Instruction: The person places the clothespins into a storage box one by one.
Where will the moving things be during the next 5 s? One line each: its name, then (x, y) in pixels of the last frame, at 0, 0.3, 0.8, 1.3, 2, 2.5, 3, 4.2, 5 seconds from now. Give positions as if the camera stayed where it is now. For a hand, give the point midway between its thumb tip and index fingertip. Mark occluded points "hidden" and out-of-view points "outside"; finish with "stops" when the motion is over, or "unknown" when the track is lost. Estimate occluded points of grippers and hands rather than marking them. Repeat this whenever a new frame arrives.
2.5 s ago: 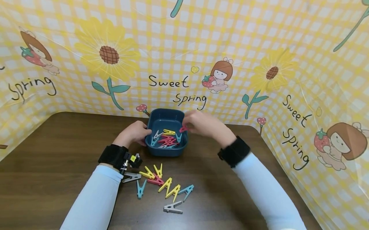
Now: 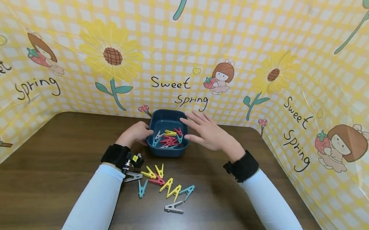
teal clothespin: (187, 191) (187, 191) (187, 191) (187, 191) (186, 193) (186, 193) (187, 193) (183, 138) (174, 120)
right hand: (177, 128) (178, 147) (179, 176) (180, 189) (179, 194) (180, 197) (181, 196) (173, 139) (169, 119)

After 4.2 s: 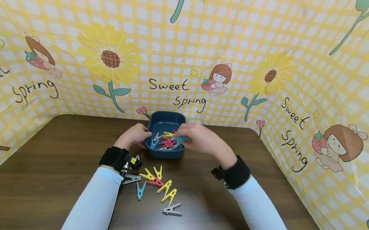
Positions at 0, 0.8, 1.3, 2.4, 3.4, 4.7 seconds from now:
teal clothespin: (181, 139) (172, 122) (171, 127) stops
left hand: (145, 136) (146, 136) (146, 135) (145, 135) (134, 125) (127, 181)
right hand: (171, 141) (167, 120) (167, 119) (175, 134) (177, 131) (177, 132)

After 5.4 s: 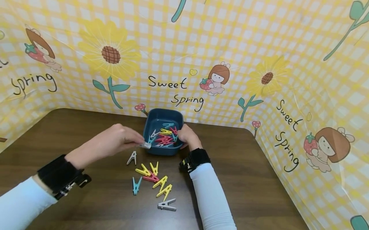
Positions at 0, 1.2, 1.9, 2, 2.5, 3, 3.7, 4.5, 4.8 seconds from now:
gray clothespin: (144, 145) hidden (159, 123) stops
gray clothespin: (133, 157) (133, 157) (133, 157) (133, 157) (133, 157) (133, 157) (133, 157) (136, 154) (134, 150)
left hand: (137, 145) (154, 123) (156, 120) (157, 118) (155, 113) (135, 122) (132, 155) (128, 157) (125, 153)

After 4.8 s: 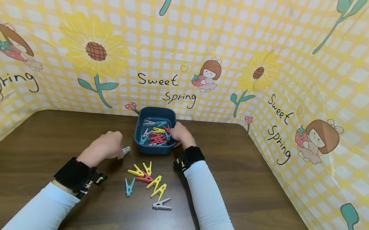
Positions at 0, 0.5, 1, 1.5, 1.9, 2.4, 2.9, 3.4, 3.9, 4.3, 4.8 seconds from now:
gray clothespin: (125, 151) (125, 141) (133, 128) (148, 120) (150, 121) (153, 124) (152, 125) (151, 125) (149, 129) stops
left hand: (116, 154) (118, 145) (127, 133) (141, 121) (143, 120) (146, 123) (146, 124) (148, 122) (147, 117) (142, 128) (131, 150)

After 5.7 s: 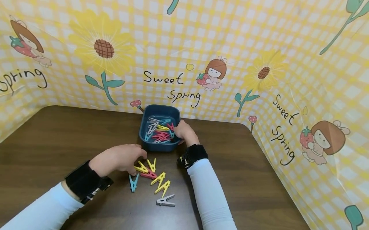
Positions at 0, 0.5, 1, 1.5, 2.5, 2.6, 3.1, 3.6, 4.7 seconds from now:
yellow clothespin: (141, 168) (142, 168) (142, 168) (143, 166) (155, 153) (157, 144) (157, 118) (158, 122) (159, 123)
left hand: (136, 168) (135, 170) (135, 171) (135, 168) (148, 152) (150, 143) (151, 120) (152, 122) (158, 116)

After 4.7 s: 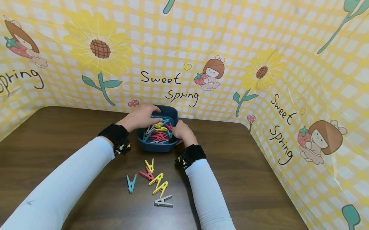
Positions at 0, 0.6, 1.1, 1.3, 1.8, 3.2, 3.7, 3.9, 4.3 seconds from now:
teal clothespin: (131, 184) (131, 184) (131, 184) (131, 184) (131, 184) (134, 185) (135, 183) (139, 179) (148, 140)
left hand: (156, 117) (149, 122) (143, 143) (140, 152) (129, 184) (127, 186) (130, 184) (134, 179) (141, 142)

